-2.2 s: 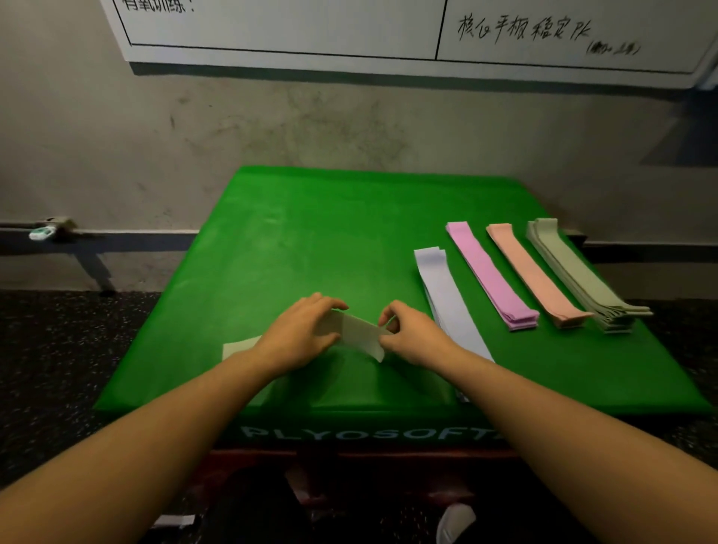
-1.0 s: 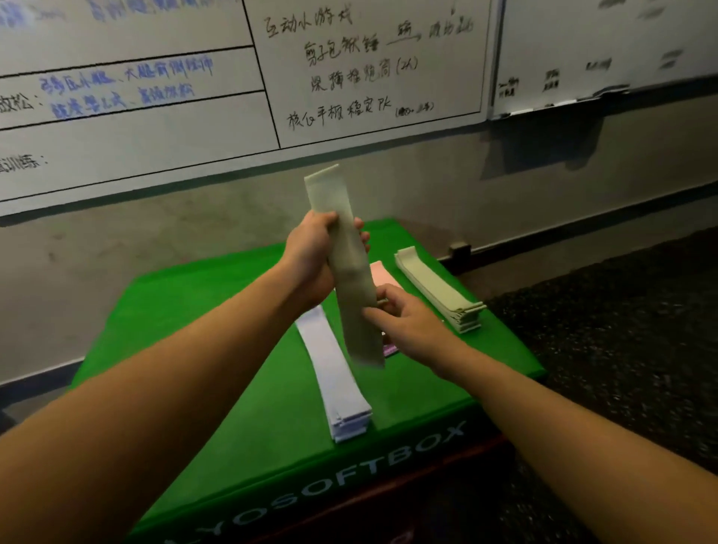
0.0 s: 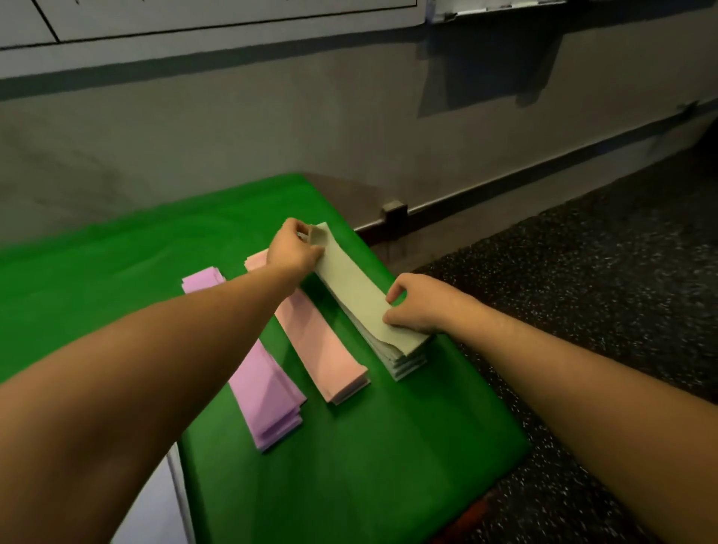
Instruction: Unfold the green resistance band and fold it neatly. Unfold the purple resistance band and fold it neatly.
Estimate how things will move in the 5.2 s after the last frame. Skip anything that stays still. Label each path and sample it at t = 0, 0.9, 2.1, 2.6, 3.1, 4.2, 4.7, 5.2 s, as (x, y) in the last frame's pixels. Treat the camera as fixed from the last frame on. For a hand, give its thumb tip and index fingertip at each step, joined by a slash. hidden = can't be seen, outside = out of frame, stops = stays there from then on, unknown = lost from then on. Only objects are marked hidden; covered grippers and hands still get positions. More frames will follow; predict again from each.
green resistance band: (359, 289) (342, 284) hidden hidden hidden hidden hidden hidden
left hand: (323, 249)/(311, 236) (278, 256)/(272, 244) unknown
right hand: (385, 316)/(388, 303) (338, 311)/(350, 276) unknown

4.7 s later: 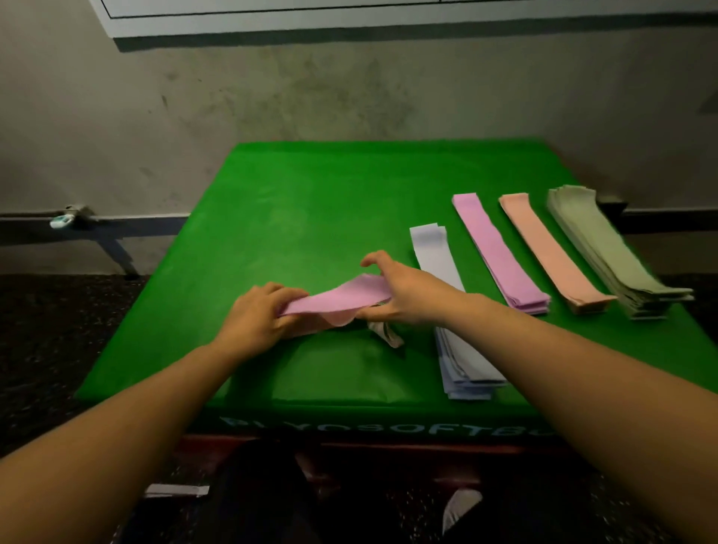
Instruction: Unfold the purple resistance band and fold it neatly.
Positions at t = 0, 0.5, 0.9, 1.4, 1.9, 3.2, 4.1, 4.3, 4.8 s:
purple resistance band: (340, 296) (338, 317) (342, 347) (386, 409) (611, 483) (643, 243) (524, 229) (515, 235) (510, 242)
left hand: (308, 311)/(308, 295) (369, 301)/(363, 272) (353, 282)/(348, 282) (403, 352)/(425, 300) (542, 308)/(547, 298) (600, 127)/(595, 150) (487, 154)/(481, 169) (484, 165)/(476, 179) (486, 182)/(476, 192)
right hand: (358, 316)/(363, 265) (369, 281)/(355, 270) (404, 297)/(396, 283) (530, 299)/(446, 249) (555, 275)/(549, 192) (607, 291)/(591, 302) (548, 279)/(543, 276) (534, 287)/(530, 280) (526, 293)/(523, 292)

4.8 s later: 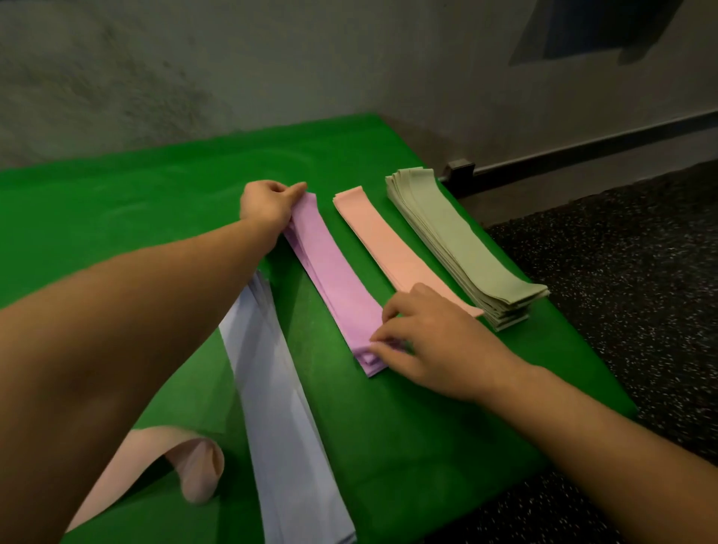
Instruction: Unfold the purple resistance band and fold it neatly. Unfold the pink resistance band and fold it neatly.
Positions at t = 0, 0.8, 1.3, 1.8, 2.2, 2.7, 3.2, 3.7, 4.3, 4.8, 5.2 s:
pink resistance band: (137, 455) (137, 455) (137, 455) (116, 458) outside hidden (395, 412) (417, 227) (396, 254) (411, 271) hidden
left hand: (305, 183)/(297, 199) (282, 173)/(269, 174) (100, 404)/(90, 383) outside/(46, 474) outside unknown
right hand: (367, 348)/(368, 339) (350, 341)/(340, 322) (126, 499)/(122, 427) (123, 487)/(137, 459) outside unknown

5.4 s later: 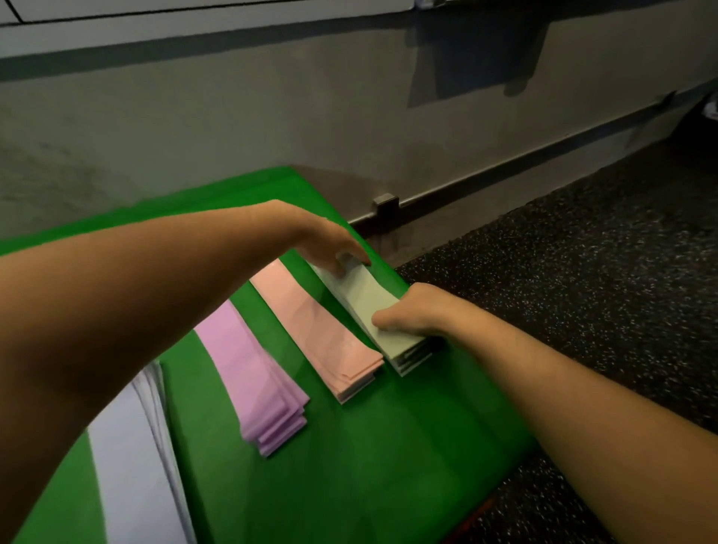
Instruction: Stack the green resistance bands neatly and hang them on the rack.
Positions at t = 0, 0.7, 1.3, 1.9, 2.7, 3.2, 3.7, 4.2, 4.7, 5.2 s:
stack of green resistance bands: (365, 299) (377, 293) (332, 214) outside outside outside outside outside outside hidden
left hand: (340, 272)/(370, 257) (357, 286)/(368, 262) (288, 207)/(299, 183) outside outside outside outside outside unknown
right hand: (375, 321)/(389, 319) (398, 316)/(404, 315) (377, 269)/(377, 233) outside outside outside outside outside unknown

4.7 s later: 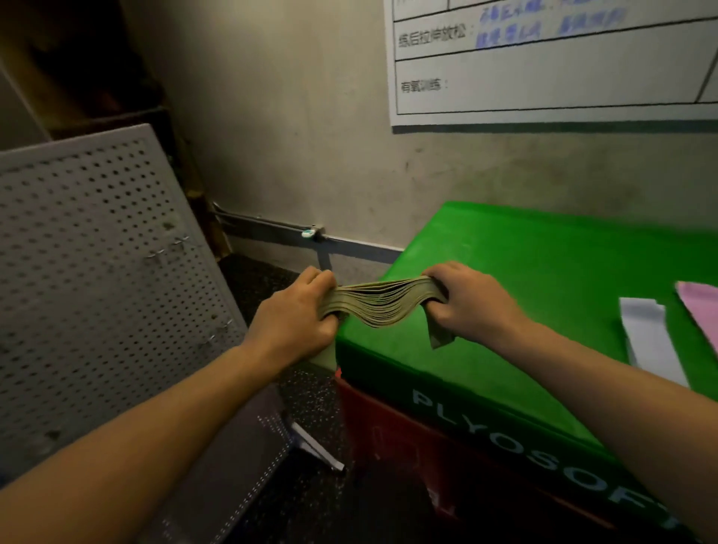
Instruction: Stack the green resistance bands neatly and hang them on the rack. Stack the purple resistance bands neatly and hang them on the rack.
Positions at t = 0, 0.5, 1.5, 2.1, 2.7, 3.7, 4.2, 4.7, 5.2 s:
stack of green resistance bands: (379, 301) (230, 230) (204, 253) (200, 252) (211, 262) stops
stack of purple resistance bands: (702, 308) (702, 308) (702, 308) (702, 308) (702, 308) (702, 308) (702, 308) (702, 308) outside
left hand: (341, 310)/(336, 293) (151, 250)/(127, 230) (168, 282)/(145, 247) (177, 270)/(148, 247) (178, 270)/(144, 238) (505, 292)/(501, 261) (694, 357)/(703, 354) outside outside
right hand: (426, 300)/(420, 283) (251, 217)/(239, 194) (209, 263)/(204, 229) (199, 251)/(200, 230) (205, 256)/(216, 218) (571, 305)/(575, 278) outside outside outside

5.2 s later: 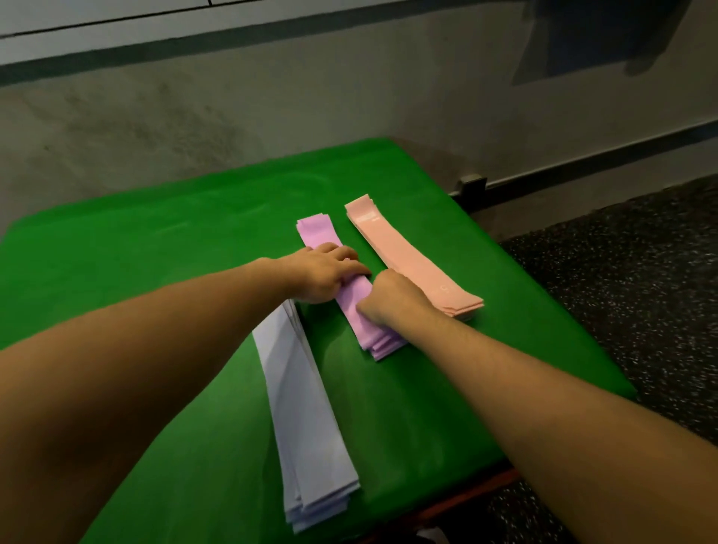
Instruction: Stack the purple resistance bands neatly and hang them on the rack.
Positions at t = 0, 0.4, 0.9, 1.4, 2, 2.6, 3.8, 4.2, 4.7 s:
stack of purple resistance bands: (352, 292) (368, 298) (447, 323) (145, 500) outside outside outside hidden hidden
left hand: (340, 281)/(366, 269) (348, 295)/(368, 278) (395, 307)/(371, 293) (135, 447)/(74, 421) outside outside outside unknown
right hand: (368, 297)/(380, 287) (390, 305)/(387, 304) (474, 322)/(456, 284) (280, 439)/(271, 397) (81, 472)/(69, 455) (92, 466)/(106, 432) outside/(4, 515) unknown

